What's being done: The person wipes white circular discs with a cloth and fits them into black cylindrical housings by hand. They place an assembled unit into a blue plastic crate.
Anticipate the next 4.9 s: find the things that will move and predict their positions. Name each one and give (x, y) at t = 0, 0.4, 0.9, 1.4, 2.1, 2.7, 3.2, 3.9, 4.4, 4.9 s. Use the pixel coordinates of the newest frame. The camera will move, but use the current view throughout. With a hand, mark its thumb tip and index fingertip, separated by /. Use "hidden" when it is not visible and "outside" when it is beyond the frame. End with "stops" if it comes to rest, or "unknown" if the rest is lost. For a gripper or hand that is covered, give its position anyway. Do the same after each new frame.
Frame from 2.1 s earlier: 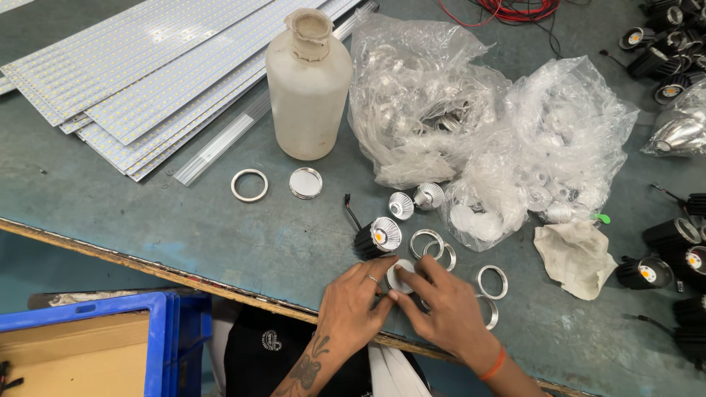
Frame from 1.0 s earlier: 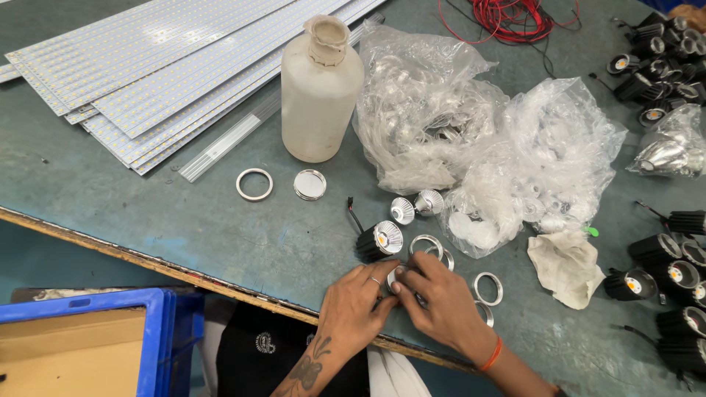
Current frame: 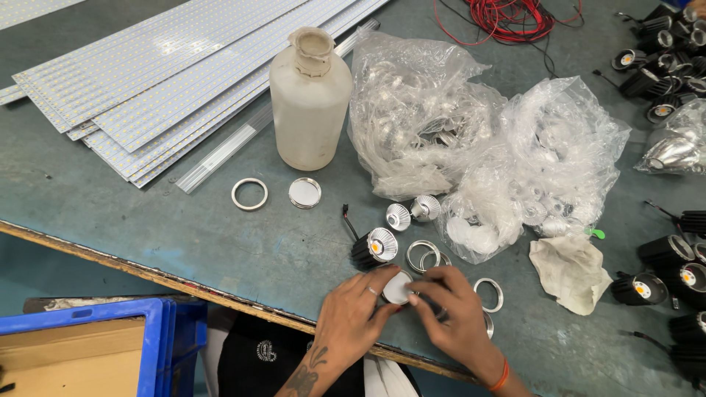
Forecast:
silver ring with white disc: (398, 288) (420, 296) (447, 273) (456, 272) (415, 283) (413, 282) (414, 284) (418, 286) (427, 292) (450, 285)
left hand: (398, 308)/(396, 266) (417, 320)/(408, 279) (401, 303)/(384, 262) (393, 293)/(381, 259) (407, 318)/(400, 271) (388, 307)/(394, 274) (383, 310)/(397, 281) (387, 315)/(397, 279) (411, 333)/(396, 277) (388, 296)/(362, 254)
right hand: (412, 299)/(411, 284) (447, 297)/(412, 276) (471, 282)/(438, 250) (482, 278)/(453, 245) (407, 301)/(414, 260) (402, 302)/(420, 246) (403, 303)/(420, 251) (406, 305)/(423, 255) (435, 303)/(419, 264) (481, 291)/(441, 258)

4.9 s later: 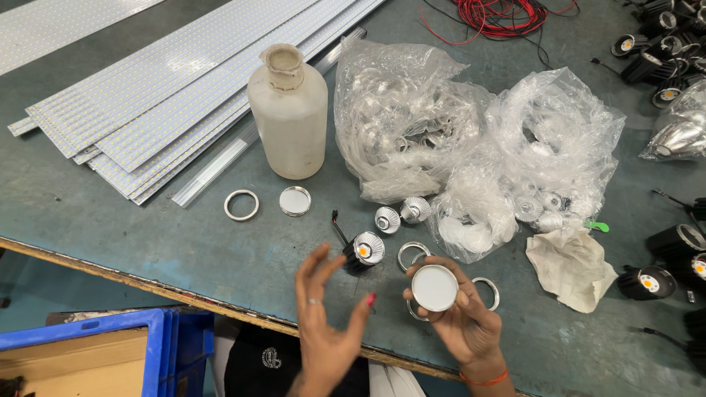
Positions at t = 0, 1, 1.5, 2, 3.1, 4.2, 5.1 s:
silver ring with white disc: (435, 288) (417, 288) (400, 284) (446, 229) (445, 228) (446, 222) (438, 225)
black cylindrical LED housing: (363, 251) (342, 272) (356, 280) (420, 226) (431, 217) (432, 213) (405, 240)
left hand: (370, 301)/(341, 260) (350, 290)/(342, 256) (358, 263)/(363, 262) (434, 213)/(421, 209) (425, 189)/(428, 199) (429, 183)/(428, 195) (409, 261)/(402, 219)
right hand: (464, 293)/(427, 260) (434, 295)/(416, 263) (411, 301)/(403, 259) (444, 247)/(451, 206) (453, 216)/(435, 217) (440, 233)/(448, 204) (451, 232)/(429, 208)

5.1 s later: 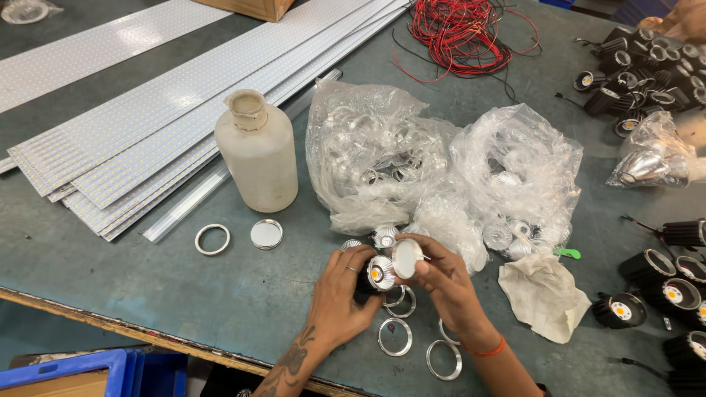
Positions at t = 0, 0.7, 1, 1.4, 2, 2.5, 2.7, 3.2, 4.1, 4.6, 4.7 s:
silver ring with white disc: (407, 258) (405, 260) (401, 264) (395, 262) (396, 273) stops
black cylindrical LED housing: (375, 273) (384, 262) (386, 265) (383, 268) (381, 278) (379, 276) (378, 278) stops
right hand: (418, 265)/(399, 241) (406, 276)/(399, 239) (403, 275)/(397, 245) (403, 265)/(394, 253) (395, 271)/(398, 261) (395, 288)/(386, 249) (397, 292)/(386, 251) (392, 283)/(393, 260) (400, 290)/(389, 250) (396, 293)/(386, 254) (396, 292)/(388, 255)

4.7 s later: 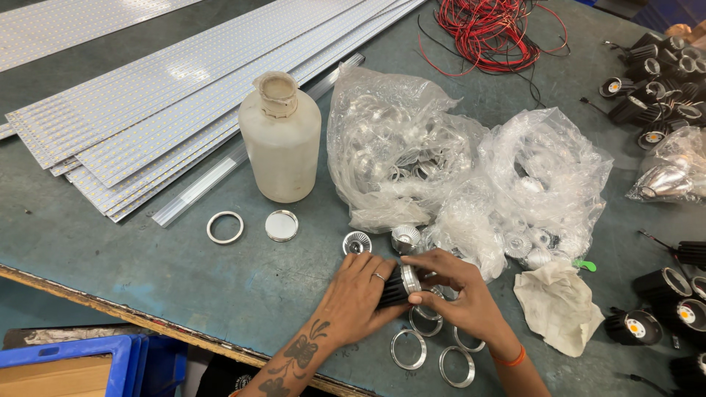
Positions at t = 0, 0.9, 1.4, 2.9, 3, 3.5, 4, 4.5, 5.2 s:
silver ring with white disc: (410, 281) (397, 290) (393, 295) (392, 296) (394, 294) (391, 299) (392, 303) (392, 312) (394, 323)
black cylindrical LED housing: (394, 287) (381, 293) (378, 297) (377, 299) (378, 299) (376, 302) (382, 311) (374, 313) (378, 324)
left hand: (402, 308)/(391, 263) (385, 313)/(382, 269) (384, 318)/(379, 277) (384, 320)/(377, 278) (386, 321)/(379, 278) (386, 321)/(377, 281) (388, 324)/(383, 295) (386, 330)/(377, 295) (387, 337)/(378, 313)
right hand: (412, 299)/(405, 259) (394, 316)/(393, 265) (387, 323)/(387, 269) (391, 319)/(388, 271) (388, 318)/(390, 270) (384, 323)/(385, 276) (379, 299)/(397, 291) (382, 338)/(386, 288) (380, 327)/(393, 305)

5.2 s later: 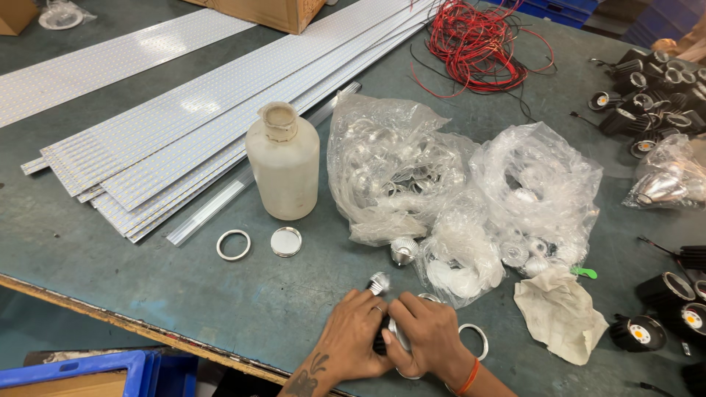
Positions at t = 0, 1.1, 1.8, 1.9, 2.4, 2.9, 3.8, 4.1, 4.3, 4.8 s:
silver ring with white disc: (397, 333) (355, 292) (402, 343) (401, 349) (419, 337) (406, 340) (408, 324) (407, 314) (404, 317) hidden
black cylindrical LED housing: (382, 335) (350, 304) (383, 343) (383, 346) (400, 338) (391, 342) (391, 325) (396, 317) stops
small silver reflector cup: (378, 283) (383, 269) stops
left hand: (391, 348)/(382, 323) (379, 314)/(367, 296) (393, 361)/(391, 325) (393, 367)/(396, 325) (404, 362)/(394, 321) (393, 355)/(379, 333) (397, 349)/(385, 328) (395, 335)/(387, 312) (395, 347)/(381, 322) (401, 335)/(388, 316)
right hand: (383, 337)/(395, 315) (391, 298)/(392, 263) (388, 346)/(397, 320) (387, 356)/(399, 326) (403, 346)/(411, 315) (398, 340)/(410, 330) (397, 334)/(401, 308) (400, 301)/(406, 301) (393, 314)/(403, 304) (397, 302)/(403, 302)

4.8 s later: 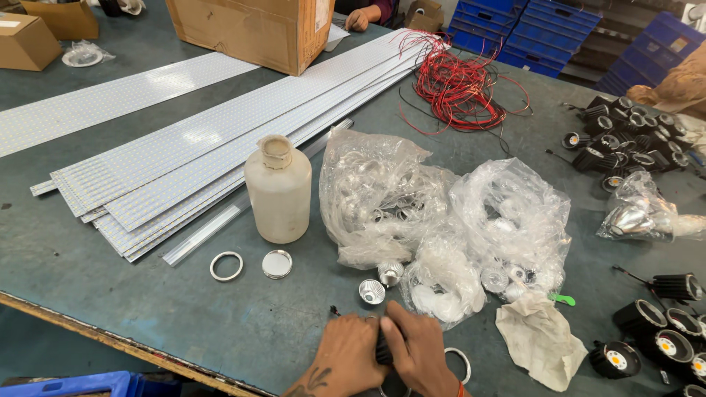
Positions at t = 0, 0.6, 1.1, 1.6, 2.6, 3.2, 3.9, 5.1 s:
silver ring with white disc: hidden hidden hidden (377, 316) (391, 331) (386, 325) (390, 306) (393, 369)
black cylindrical LED housing: (383, 343) (382, 348) (380, 339) (367, 323) (380, 337) (376, 331) (369, 299) (375, 370)
left hand: (388, 358)/(376, 339) (385, 358)/(375, 344) (382, 356)/(369, 333) (380, 356)/(377, 348) (389, 370)/(383, 354) (391, 357)/(376, 323) (372, 341)/(365, 287) outside/(367, 377)
right hand: (383, 323)/(390, 324) (387, 329)/(390, 323) (384, 316)/(388, 317) (416, 315)/(389, 299) (427, 306)/(392, 317) (390, 333)/(382, 303) (387, 329)/(387, 285) (377, 385)/(391, 350)

